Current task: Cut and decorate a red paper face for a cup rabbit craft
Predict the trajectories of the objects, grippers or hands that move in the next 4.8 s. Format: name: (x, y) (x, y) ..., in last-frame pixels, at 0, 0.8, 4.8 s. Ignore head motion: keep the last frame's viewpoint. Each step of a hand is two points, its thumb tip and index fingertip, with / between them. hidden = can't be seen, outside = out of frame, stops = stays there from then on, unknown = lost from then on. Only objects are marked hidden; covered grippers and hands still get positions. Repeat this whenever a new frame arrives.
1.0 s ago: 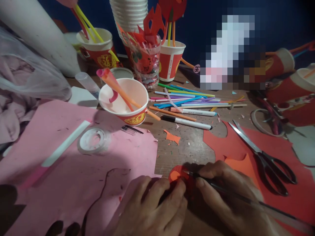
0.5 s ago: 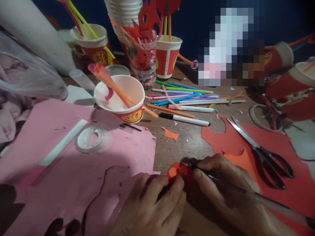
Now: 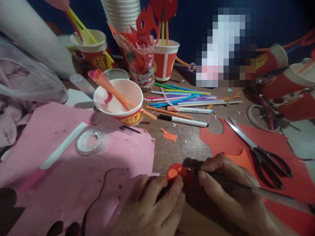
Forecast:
black and clear ballpoint pen: (241, 186) (240, 188) (253, 188)
right hand: (202, 172)/(205, 181) (197, 169)/(199, 177) (207, 165)/(205, 163)

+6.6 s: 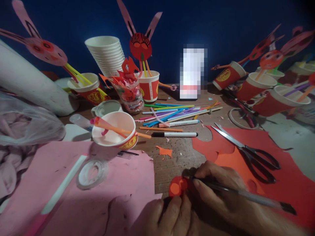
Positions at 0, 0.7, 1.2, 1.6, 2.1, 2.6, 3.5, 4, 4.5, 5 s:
black and clear ballpoint pen: (236, 193) (237, 194) (240, 187) (240, 193) (239, 193) (240, 194) (264, 187) (249, 183) (234, 183) (234, 183)
right hand: (199, 179)/(197, 186) (199, 180)/(200, 190) (200, 177)/(204, 186) (201, 180)/(205, 191) (200, 179)/(202, 187) (201, 182)/(204, 192) (209, 167)/(211, 171) (210, 157)/(205, 151) (204, 161)/(199, 152) (207, 162)/(197, 155)

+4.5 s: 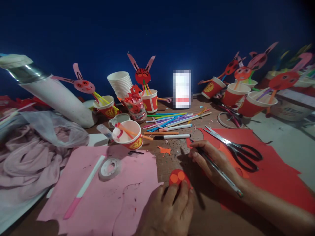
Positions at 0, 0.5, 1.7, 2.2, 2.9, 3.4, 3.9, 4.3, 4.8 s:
black and clear ballpoint pen: (217, 168) (217, 168) (204, 181) (198, 180) (198, 185) stops
left hand: outside/(192, 191) (191, 210)/(191, 192) (186, 213)/(188, 202) unknown
right hand: (193, 153)/(191, 147) (195, 154)/(189, 149) (204, 189)/(191, 193) (196, 195)/(186, 192) (193, 201)/(182, 196) (196, 193)/(185, 194) (197, 193)/(185, 192) (198, 200)/(186, 194) (196, 194)/(187, 192)

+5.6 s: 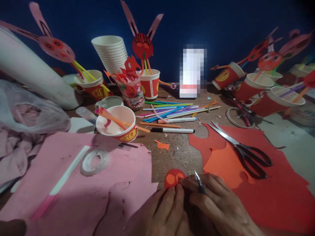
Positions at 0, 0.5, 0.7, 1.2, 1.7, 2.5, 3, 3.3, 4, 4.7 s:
black and clear ballpoint pen: (201, 188) (238, 197) (255, 179) (225, 186) (223, 185) (222, 188) (226, 181) (224, 176) (222, 187) (222, 189)
left hand: (181, 214)/(183, 208) (183, 216)/(186, 201) (184, 216)/(186, 201) (180, 213)/(187, 204) (183, 215)/(187, 204) (186, 219)/(188, 202) (181, 216)/(188, 202) (183, 220)/(188, 203) (182, 212)/(186, 203) (184, 219)/(188, 203)
right hand: (201, 203)/(189, 200) (219, 190)/(205, 173) (237, 164)/(204, 157) (188, 173)/(191, 176) (190, 174)/(196, 185) (190, 177)/(191, 185) (191, 172)/(194, 178) (201, 168)/(204, 159) (191, 176)/(192, 185) (188, 173)/(189, 179)

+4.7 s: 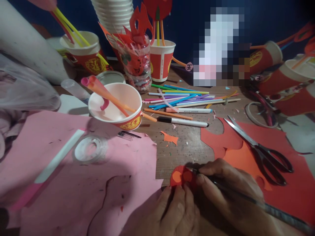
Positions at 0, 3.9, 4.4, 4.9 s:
black and clear ballpoint pen: (245, 199) (258, 193) (258, 200) outside
right hand: (199, 173)/(201, 180) (213, 173)/(214, 187) (209, 175)/(212, 188) (241, 159)/(241, 151)

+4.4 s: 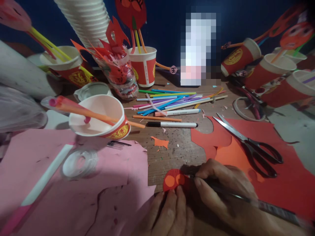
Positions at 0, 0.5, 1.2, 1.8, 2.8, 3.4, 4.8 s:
black and clear ballpoint pen: (242, 198) (277, 190) (250, 185) (243, 170) (220, 156) stops
red paper face with orange eyes: hidden hidden (175, 182) (175, 177) (176, 191) (174, 195) (175, 191)
right hand: (199, 177)/(202, 189) (224, 158)/(223, 151) (216, 156)/(207, 143) (216, 146)/(207, 132) (181, 213)/(175, 174) (178, 215)/(170, 183) (177, 200)/(168, 186)

